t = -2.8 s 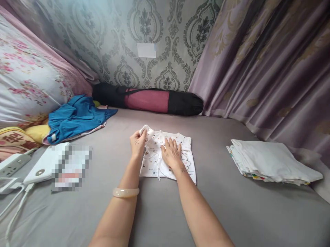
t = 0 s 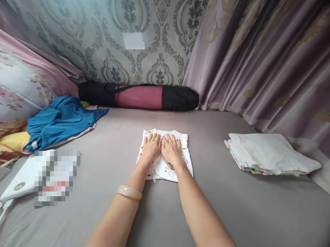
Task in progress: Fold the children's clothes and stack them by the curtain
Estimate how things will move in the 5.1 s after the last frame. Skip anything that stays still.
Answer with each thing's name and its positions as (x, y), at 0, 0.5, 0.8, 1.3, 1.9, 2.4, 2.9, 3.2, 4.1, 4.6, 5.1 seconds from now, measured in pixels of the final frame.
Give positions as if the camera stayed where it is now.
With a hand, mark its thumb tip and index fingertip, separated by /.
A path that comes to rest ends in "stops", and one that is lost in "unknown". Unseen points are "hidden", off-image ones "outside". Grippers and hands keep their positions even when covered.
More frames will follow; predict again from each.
left hand: (160, 140)/(160, 135) (159, 139)/(154, 134) (155, 137)/(152, 132) (155, 138)/(149, 133) (162, 142)/(162, 137) (160, 143)/(163, 138) (160, 144)/(163, 139) (158, 159)/(159, 149) (165, 181)/(164, 175) (164, 176)/(161, 177) (155, 170)/(159, 167)

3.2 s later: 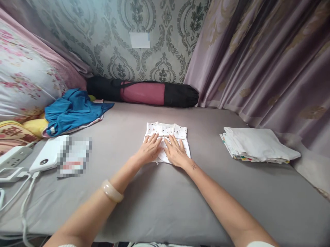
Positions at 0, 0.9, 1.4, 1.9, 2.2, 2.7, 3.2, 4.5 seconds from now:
left hand: (161, 147)/(162, 139) (167, 163)/(165, 159) (166, 159)/(163, 161) (158, 155)/(162, 153) (155, 155)/(161, 152) (154, 164)/(162, 162) (155, 157)/(157, 160) (154, 130)/(154, 130)
right hand: (165, 147)/(165, 138) (168, 159)/(165, 149) (170, 161)/(165, 157) (170, 158)/(167, 153) (182, 158)/(172, 153) (194, 171)/(178, 164) (192, 160)/(190, 167) (186, 136)/(187, 136)

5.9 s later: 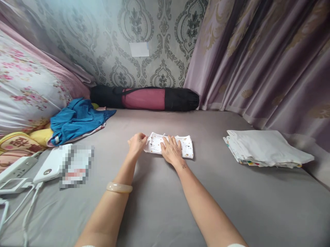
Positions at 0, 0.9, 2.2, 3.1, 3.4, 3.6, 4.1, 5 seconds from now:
left hand: (146, 137)/(146, 139) (147, 141)/(145, 142) (158, 142)/(155, 136) (151, 141)/(153, 138) (152, 141)/(154, 136) (160, 143)/(161, 138) (162, 144)/(161, 139) (154, 142)/(157, 143)
right hand: (162, 144)/(163, 138) (165, 143)/(167, 138) (176, 142)/(181, 138) (186, 142)/(188, 138) (183, 140)/(185, 135) (175, 142)/(179, 136) (173, 143)/(178, 138) (162, 144)/(164, 138)

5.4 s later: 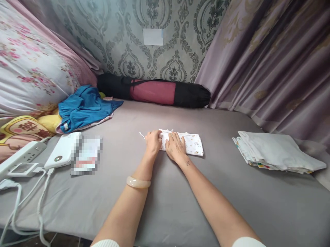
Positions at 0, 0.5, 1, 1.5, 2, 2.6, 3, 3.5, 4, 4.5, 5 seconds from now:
left hand: (157, 136)/(162, 133) (152, 133)/(157, 129) (149, 132)/(153, 129) (153, 133)/(157, 130) (161, 136)/(164, 136) (170, 141)/(175, 140) (169, 141)/(175, 139) (169, 140)/(174, 139) (166, 136)/(169, 139) (161, 134)/(165, 133) (162, 134)/(165, 133)
right hand: (168, 140)/(169, 133) (160, 139)/(162, 132) (155, 138)/(158, 131) (158, 139)/(160, 131) (164, 141)/(164, 134) (176, 141)/(177, 135) (179, 140)/(182, 134) (181, 140)/(185, 135) (184, 139)/(189, 136) (195, 136)/(190, 135) (195, 137)/(190, 135)

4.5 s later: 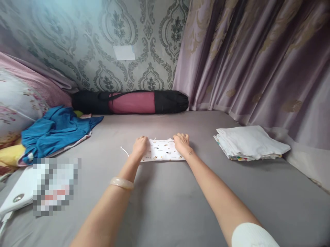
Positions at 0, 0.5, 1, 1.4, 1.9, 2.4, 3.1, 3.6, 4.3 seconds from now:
white patterned baby shirt: (162, 150) (162, 150) (164, 151) (163, 145) (162, 140) (162, 151) stops
left hand: (145, 144)/(148, 143) (145, 144)/(149, 142) (144, 143)/(148, 142) (143, 135)/(148, 135) (141, 137)/(149, 136) (138, 159)/(146, 155) (146, 152)/(151, 150) (159, 148)/(159, 142) (158, 147)/(155, 141)
right hand: (177, 140)/(173, 141) (178, 141)/(174, 140) (179, 140)/(175, 141) (181, 134)/(177, 134) (184, 137)/(178, 138) (187, 156)/(179, 156) (176, 150)/(170, 149) (161, 150)/(159, 142) (163, 148)/(166, 141)

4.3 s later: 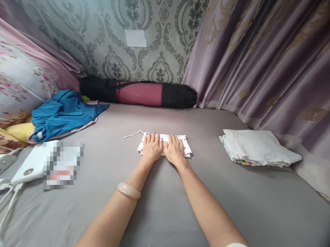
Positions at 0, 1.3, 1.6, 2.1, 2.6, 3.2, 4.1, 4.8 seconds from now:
left hand: (162, 141)/(158, 135) (151, 139)/(148, 134) (154, 139)/(154, 134) (157, 141)/(155, 136) (163, 144)/(161, 136) (161, 142)/(161, 136) (153, 140)/(156, 137) (135, 129)/(141, 133)
right hand: (166, 143)/(169, 136) (181, 141)/(185, 135) (177, 140)/(179, 133) (174, 142)/(177, 136) (167, 143)/(170, 136) (165, 143)/(166, 135) (160, 144)/(159, 136) (151, 141)/(155, 133)

